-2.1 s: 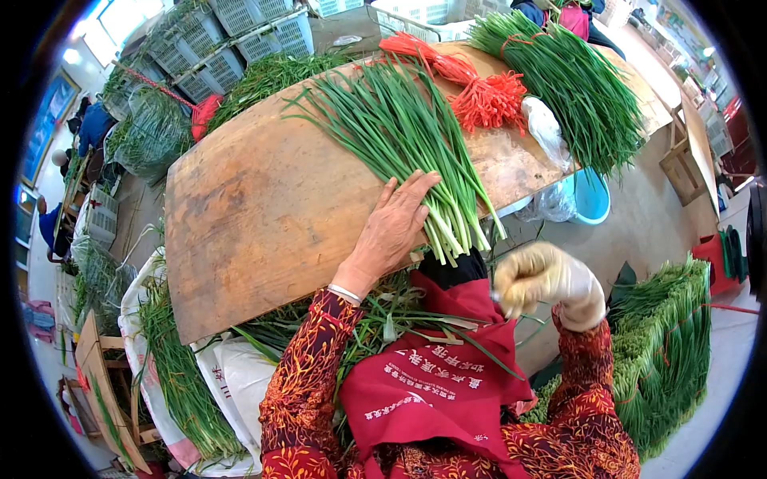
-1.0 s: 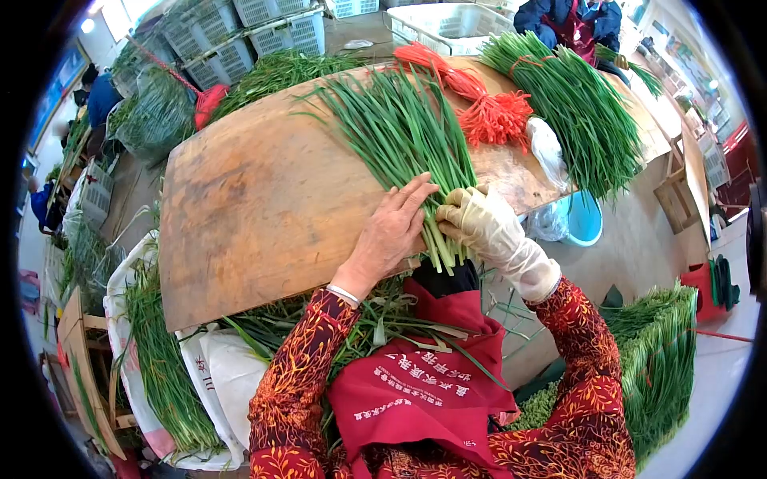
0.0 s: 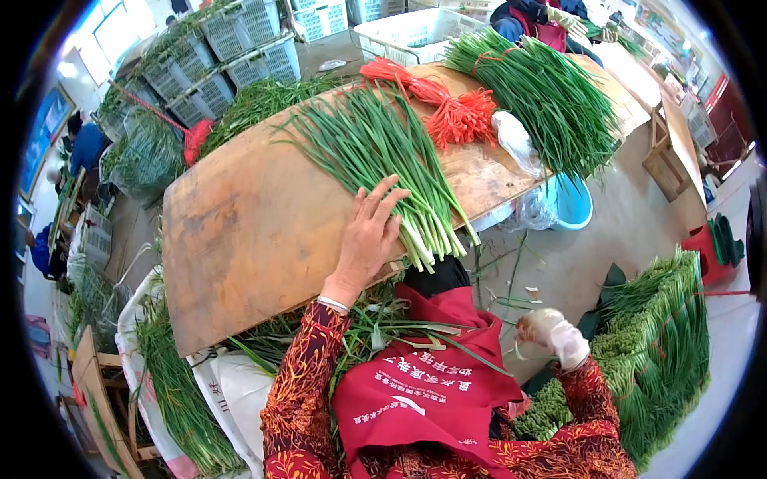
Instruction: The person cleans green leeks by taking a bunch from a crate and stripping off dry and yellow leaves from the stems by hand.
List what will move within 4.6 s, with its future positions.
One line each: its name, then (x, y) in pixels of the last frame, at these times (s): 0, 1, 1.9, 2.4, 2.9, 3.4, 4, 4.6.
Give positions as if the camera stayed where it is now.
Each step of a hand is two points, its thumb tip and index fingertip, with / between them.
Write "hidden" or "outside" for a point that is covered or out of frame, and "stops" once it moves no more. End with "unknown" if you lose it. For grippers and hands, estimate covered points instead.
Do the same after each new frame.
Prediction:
left hand: (397, 217)/(405, 191) (424, 226)/(430, 215) (404, 241)/(413, 231) (399, 245)/(410, 228) (384, 249)/(396, 236) (369, 244)/(381, 218) (386, 250)/(402, 235) (415, 252)/(407, 239)
right hand: (518, 335)/(523, 329) (473, 234)/(480, 231) (452, 240)/(456, 218) (451, 218)/(460, 210) (451, 206)/(457, 211) (445, 238)/(462, 237) (439, 298)/(447, 294) (407, 214)/(423, 210)

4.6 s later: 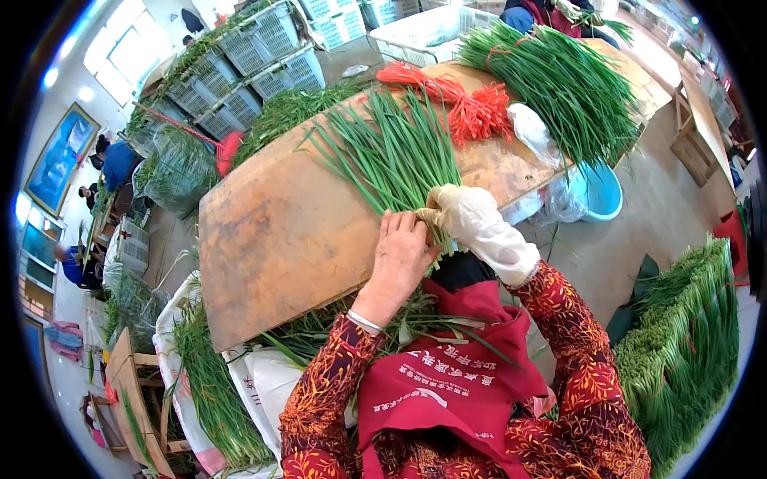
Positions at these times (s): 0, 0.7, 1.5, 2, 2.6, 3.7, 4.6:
left hand: (434, 248)/(425, 236) (433, 247)/(424, 235) (397, 283)/(385, 262) (270, 417)/(263, 409) (286, 437)/(278, 430) (293, 430)/(283, 438) (289, 437)/(300, 436)
right hand: (424, 212)/(440, 207) (422, 207)/(435, 201) (452, 194)/(454, 195) (400, 386)/(403, 372) (412, 383)/(423, 371) (344, 365)/(347, 356) (354, 360)/(358, 356)

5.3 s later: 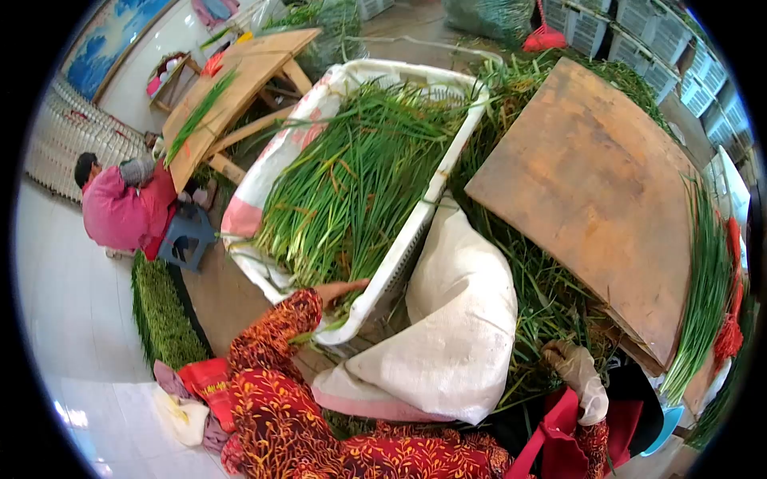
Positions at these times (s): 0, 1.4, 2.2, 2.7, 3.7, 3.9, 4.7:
bunch of leeks with dry yellow leaves: hidden hidden (376, 239) (374, 237) (370, 232) (350, 226) (371, 224)
left hand: (360, 306)/(371, 288) (342, 319)/(373, 273) (349, 266)/(351, 268) (364, 289)/(360, 281) (359, 285)/(354, 286) (323, 270)/(324, 272) (359, 279)/(368, 292)

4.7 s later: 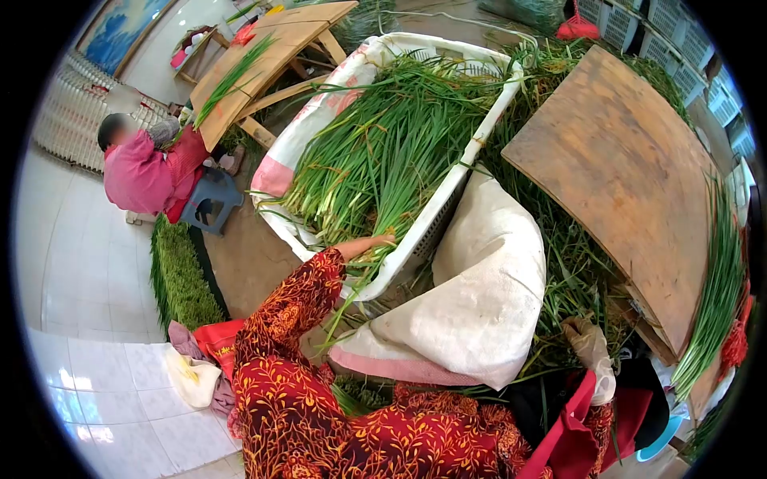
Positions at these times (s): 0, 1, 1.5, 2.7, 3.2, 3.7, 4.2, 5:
bunch of leeks with dry yellow leaves: (405, 186) (411, 184) (406, 175) (248, 48) (731, 145) (649, 250) (643, 239) (619, 248)
left hand: (390, 238)/(397, 253) (396, 245)/(399, 262) (393, 246)/(393, 250) (187, 81)/(231, 76) (681, 165)/(717, 194) (598, 264)/(623, 274) (604, 260)/(592, 233) (568, 240)/(574, 246)
right hand: (566, 327)/(566, 325) (563, 327)/(564, 326) (565, 327)/(566, 324) (587, 359)/(581, 345) (615, 403)/(611, 384) (626, 364)/(614, 361) (659, 297)/(635, 270) (636, 313)/(614, 300)

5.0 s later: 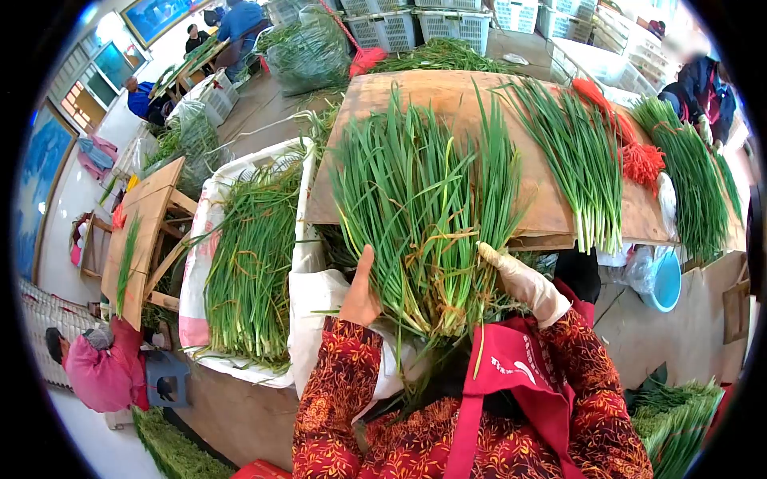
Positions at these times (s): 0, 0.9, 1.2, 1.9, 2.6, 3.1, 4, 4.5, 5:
bunch of leeks with dry yellow leaves: (423, 216) (391, 78) outside (441, 3) outside (351, 20) (227, 132) (204, 199) (160, 162)
left hand: (366, 246)/(391, 244) (391, 191)/(370, 149) (415, 28)/outside outside outside outside (137, 8)/(162, 1) (69, 119)/(86, 104) unknown
right hand: (482, 244)/(465, 250) (437, 220)/(424, 185) (452, 65)/(437, 30) (450, 7)/outside outside outside (337, 191)/(319, 165) (414, 246)/(386, 238) (458, 262)/(447, 261)

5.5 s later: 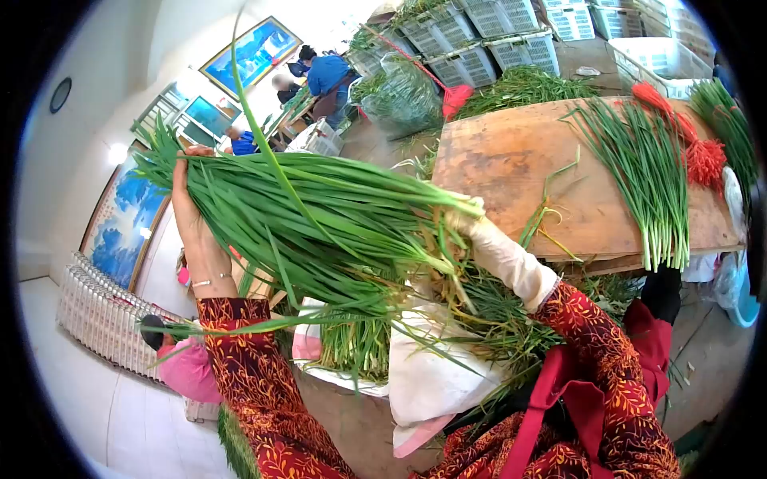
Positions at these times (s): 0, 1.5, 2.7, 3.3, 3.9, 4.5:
bunch of leeks with dry yellow leaves: (314, 218) (394, 213) (319, 234) (334, 233) (277, 243) (309, 232)
left hand: (182, 154)/(192, 152) (227, 158)/(244, 154) (182, 168)/(190, 170) (190, 174)/(199, 184) (173, 203)/(187, 199) (159, 191)/(172, 174)
right hand: (446, 216)/(427, 204) (556, 193)/(545, 223) (454, 236)/(439, 227) (504, 211)/(472, 217) (529, 325)/(513, 312) (419, 260)/(391, 270)

